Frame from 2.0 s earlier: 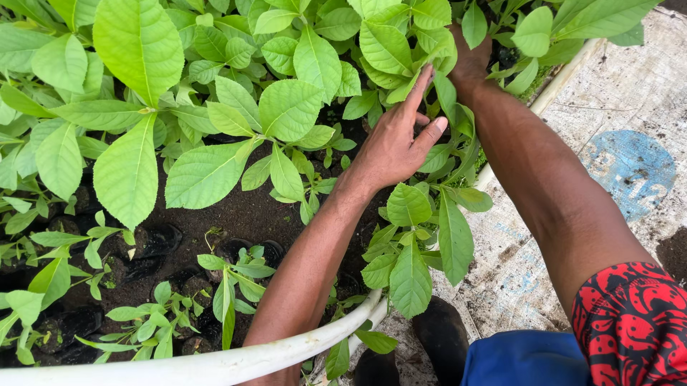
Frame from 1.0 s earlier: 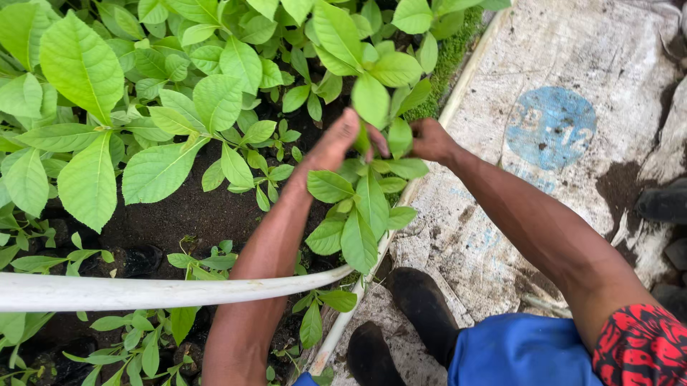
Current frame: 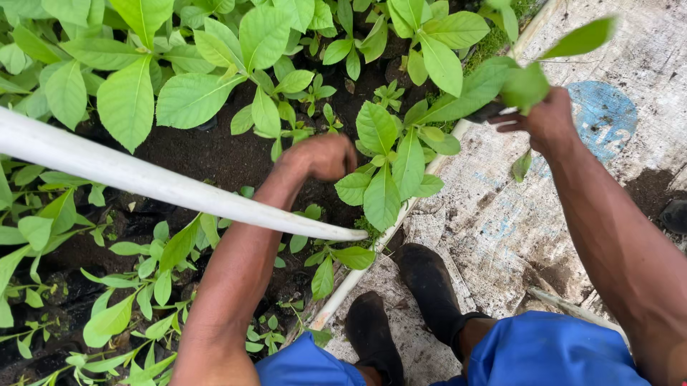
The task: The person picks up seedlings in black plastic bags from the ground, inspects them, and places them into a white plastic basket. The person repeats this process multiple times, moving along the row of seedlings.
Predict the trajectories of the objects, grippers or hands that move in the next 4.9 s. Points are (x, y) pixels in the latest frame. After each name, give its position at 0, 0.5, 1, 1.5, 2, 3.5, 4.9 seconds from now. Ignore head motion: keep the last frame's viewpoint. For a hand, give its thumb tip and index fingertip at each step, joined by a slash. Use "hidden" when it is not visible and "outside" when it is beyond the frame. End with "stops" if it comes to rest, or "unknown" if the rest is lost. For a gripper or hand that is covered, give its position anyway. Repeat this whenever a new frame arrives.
seedling in black plastic bag: (499, 102) (526, 157) (526, 157) (526, 157) (526, 157) (526, 157) (533, 157)
seedling in black plastic bag: hidden hidden (378, 185) (381, 204) (442, 203) (485, 182) (479, 188)
left hand: (337, 172)/(354, 167) (365, 197)/(379, 131) (362, 177)/(370, 104) (321, 200)/(324, 135) (390, 326)/(392, 268) (497, 213)/(484, 163) (484, 220)/(484, 180)
right hand: (507, 93)/(499, 89) (522, 168)/(512, 169) (374, 183)/(370, 173) (365, 192)/(366, 183) (459, 195)/(439, 192) (500, 199)/(505, 197) (514, 155)/(522, 159)

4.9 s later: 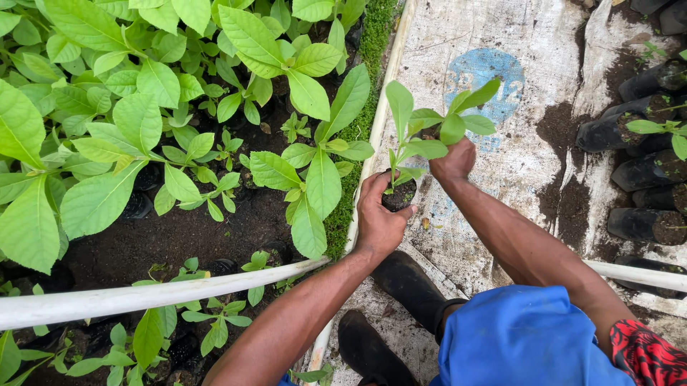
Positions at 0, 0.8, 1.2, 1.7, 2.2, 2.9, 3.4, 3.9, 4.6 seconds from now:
seedling in black plastic bag: (442, 135) (441, 136) (418, 123) (175, 315) outside outside outside outside outside
seedling in black plastic bag: (398, 182) (395, 188) (358, 201) outside outside outside outside stops
left hand: (414, 208)/(398, 173) (412, 214)/(395, 176) (383, 242)/(351, 184) outside outside outside outside outside outside
right hand: (429, 138)/(438, 139) (449, 118)/(439, 107) (405, 143)/(415, 105) (241, 303)/(157, 281) outside outside outside outside outside

